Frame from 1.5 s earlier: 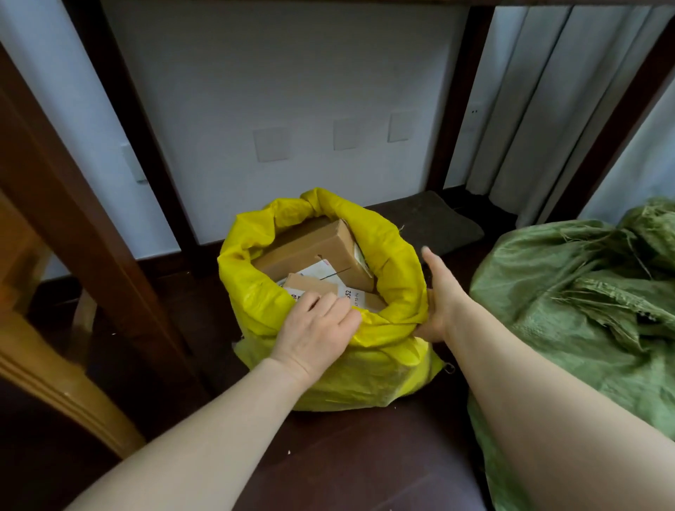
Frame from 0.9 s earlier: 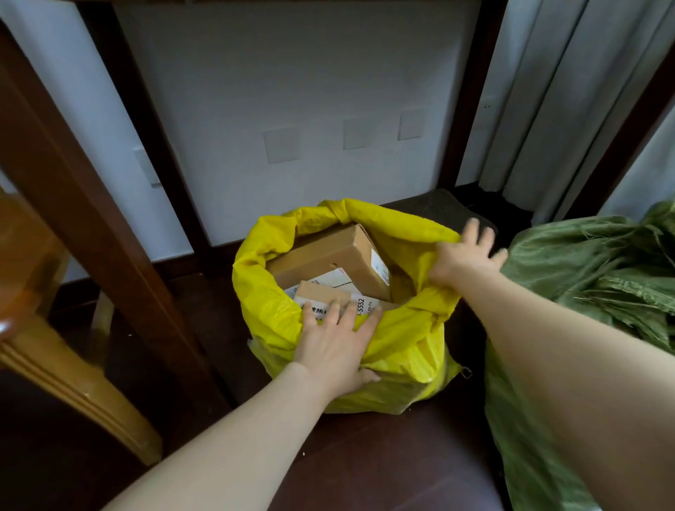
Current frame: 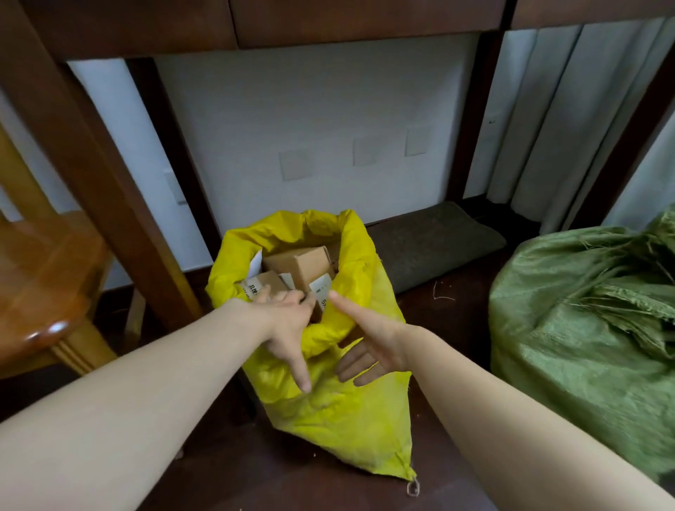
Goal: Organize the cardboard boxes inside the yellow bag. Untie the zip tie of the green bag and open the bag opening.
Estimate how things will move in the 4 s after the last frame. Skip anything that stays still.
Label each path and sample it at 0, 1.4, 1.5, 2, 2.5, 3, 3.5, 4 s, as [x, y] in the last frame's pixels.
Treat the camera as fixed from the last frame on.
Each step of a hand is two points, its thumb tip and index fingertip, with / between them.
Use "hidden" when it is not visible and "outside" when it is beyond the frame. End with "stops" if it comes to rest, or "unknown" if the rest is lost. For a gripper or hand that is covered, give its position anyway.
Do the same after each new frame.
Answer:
yellow woven bag: [322, 348] [379, 303] stops
green woven bag with frayed edge: [591, 337] [671, 341] [662, 345] [658, 348] [630, 361] outside outside [626, 395]
left hand: [311, 388]/[317, 286] outside [660, 272]/[667, 251] [650, 296]/[657, 242] [660, 295]/[653, 288] outside/[667, 257] [644, 337]/[618, 332] [667, 353]/[642, 321]
right hand: [329, 294]/[338, 338] outside outside outside outside outside outside [669, 310]/[668, 300]

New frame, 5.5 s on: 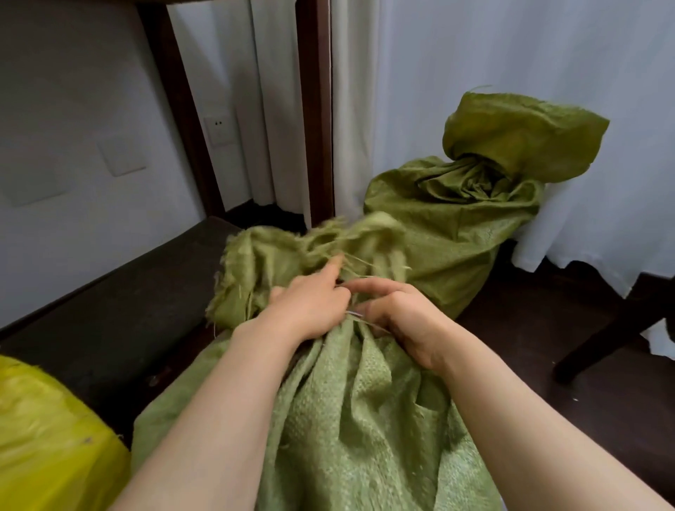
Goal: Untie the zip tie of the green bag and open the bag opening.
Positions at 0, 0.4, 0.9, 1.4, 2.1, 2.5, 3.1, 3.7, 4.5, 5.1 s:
green woven bag with frayed edge: [343, 395] [323, 397] [327, 407] [328, 406] [345, 387] [348, 389] [345, 396] [345, 408] [343, 418] [346, 412]
white zip tie: [356, 315] [338, 322] [367, 310] [362, 308] [345, 274] [356, 281] [356, 263] [346, 304] hidden hidden
left hand: [340, 291]/[347, 245] [290, 251]/[259, 241] [270, 278]/[269, 290] [323, 250]/[354, 231] [350, 287]/[345, 261] [356, 297]/[348, 251] [354, 298]/[357, 296] [348, 331]/[346, 279] [346, 352]/[348, 293] [364, 314]/[376, 292]
right hand: [363, 324]/[336, 294] [328, 340]/[318, 299] [360, 318]/[348, 301] [355, 312]/[340, 301] [351, 279]/[347, 273] [370, 238]/[363, 248] [355, 278]/[350, 267] [356, 314]/[345, 303] [356, 344]/[347, 336] [369, 327]/[372, 326]

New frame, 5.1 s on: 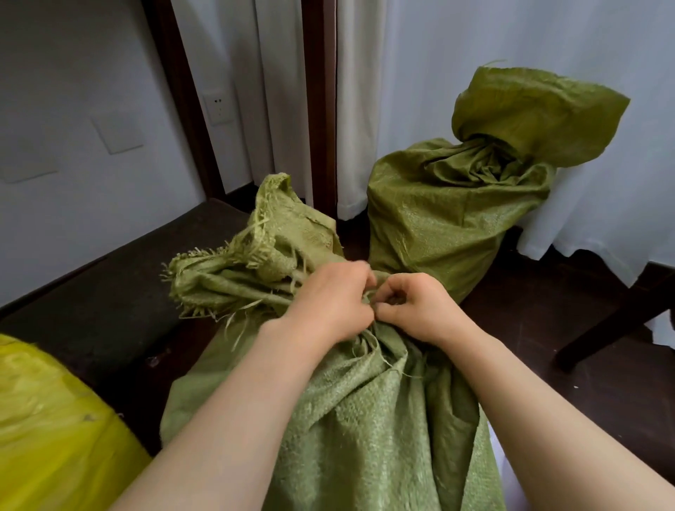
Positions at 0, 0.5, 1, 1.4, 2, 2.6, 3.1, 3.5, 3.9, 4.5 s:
green woven bag with frayed edge: [348, 395] [348, 393] [347, 404] [348, 408] [353, 392] [342, 399] [344, 402] [346, 407] stops
white zip tie: hidden [371, 304] [362, 309] [362, 314] [385, 303] [368, 323] [363, 327] [360, 330] [357, 329] [363, 332]
left hand: [368, 297]/[381, 274] [383, 324]/[361, 277] [373, 320]/[337, 319] [367, 322]/[339, 325] [387, 299]/[387, 298] [370, 321]/[365, 315] [363, 335]/[362, 329] stops
right hand: [372, 310]/[375, 310] [378, 301]/[393, 287] [366, 310]/[362, 308] [365, 313]/[363, 314] [383, 306]/[383, 305] [373, 328]/[372, 327] [362, 331]/[369, 334] [357, 330]/[371, 334] [355, 329]/[368, 332] [356, 332]/[365, 335]

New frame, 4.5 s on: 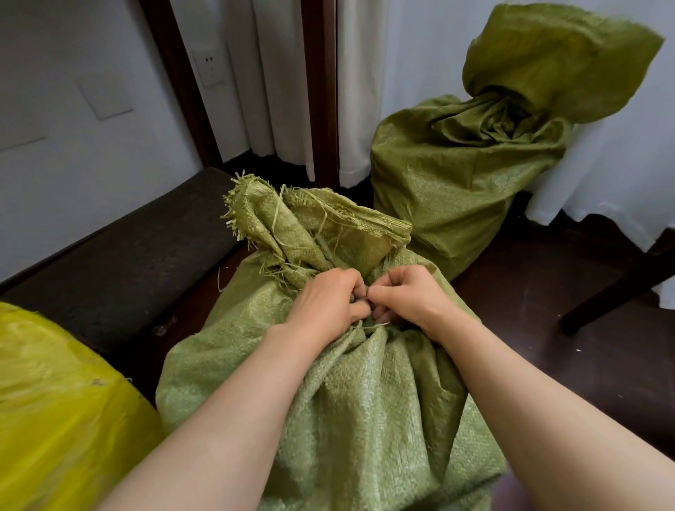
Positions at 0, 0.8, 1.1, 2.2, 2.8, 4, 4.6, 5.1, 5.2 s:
green woven bag with frayed edge: [348, 371] [347, 375] [348, 373] [349, 370] [347, 365] [350, 368] [417, 293] hidden hidden
white zip tie: [367, 296] [370, 293] [368, 287] [372, 282] [371, 270] [392, 248] [436, 129] outside outside
left hand: [368, 303]/[365, 296] [369, 303]/[366, 297] [372, 297]/[368, 292] [374, 283]/[372, 282] [379, 271]/[371, 272] [382, 264]/[350, 234] [419, 183]/[384, 166] outside outside
right hand: [360, 296]/[370, 299] [369, 293]/[376, 295] [370, 290]/[370, 287] [374, 287]/[370, 282] [375, 275]/[373, 270] [399, 241]/[399, 236] [492, 129]/[492, 119] outside outside

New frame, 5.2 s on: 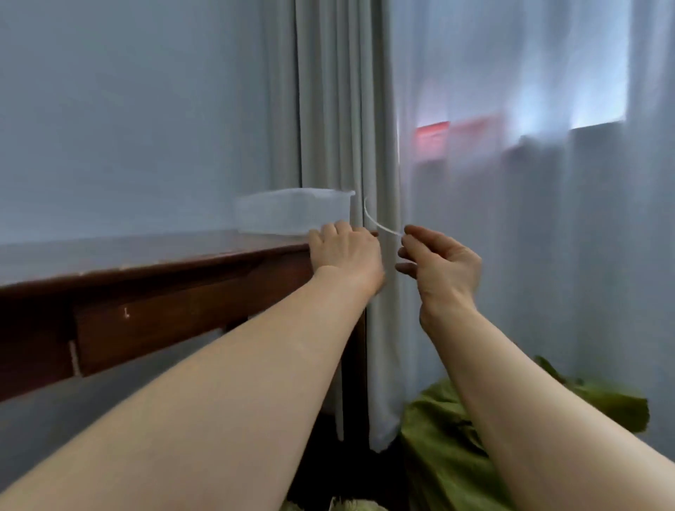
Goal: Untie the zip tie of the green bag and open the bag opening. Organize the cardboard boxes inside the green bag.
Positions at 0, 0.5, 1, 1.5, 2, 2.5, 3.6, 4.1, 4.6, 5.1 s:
green woven bag with frayed edge: [353, 506] [353, 506] [353, 506] [353, 506] outside outside outside hidden hidden outside
white zip tie: [379, 224] [306, 167] hidden hidden hidden hidden hidden hidden hidden hidden
left hand: [368, 262]/[353, 234] [314, 228]/[318, 224] [314, 227]/[318, 222] [392, 510]/[365, 496] outside outside outside outside outside outside
right hand: [405, 240]/[404, 230] [329, 166]/[328, 158] [346, 197]/[333, 185] [403, 441]/[385, 429] outside outside outside outside outside outside

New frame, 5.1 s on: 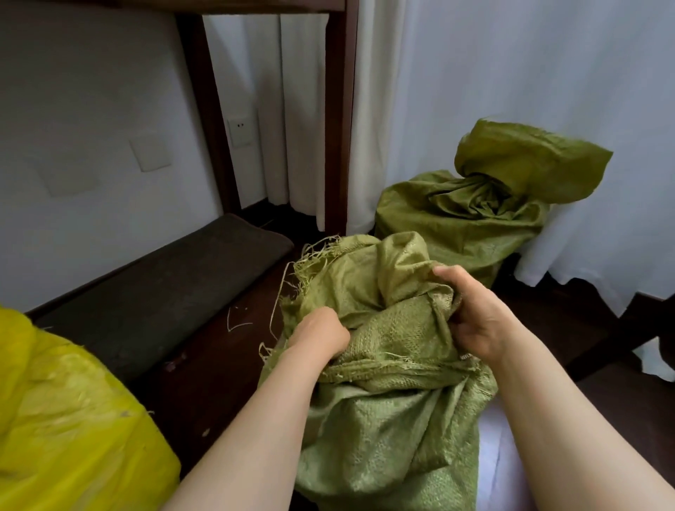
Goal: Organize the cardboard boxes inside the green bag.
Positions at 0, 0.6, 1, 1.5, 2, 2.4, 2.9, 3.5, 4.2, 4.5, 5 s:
green woven bag with frayed edge: [385, 379] [384, 368] [382, 363] [382, 335] [384, 338] [389, 327] [386, 349] [380, 346] [361, 364] [357, 376] [368, 375]
left hand: [340, 331]/[335, 334] [320, 242]/[338, 254] [340, 257]/[322, 263] [365, 255]/[338, 238] [387, 273]/[322, 209] [365, 243]/[385, 222] [411, 232]/[385, 232] [315, 207]/[314, 238] [265, 226]/[286, 241] [286, 227]/[285, 242] [336, 282]/[336, 326]
right hand: [423, 268]/[417, 285] [467, 265]/[478, 214] [377, 373]/[391, 369] [446, 221]/[422, 210] [429, 219]/[423, 215] [387, 232]/[376, 224] [388, 222]/[404, 241] [472, 286]/[454, 256] [398, 305]/[445, 294] [411, 311]/[402, 315] [417, 269]/[390, 258]

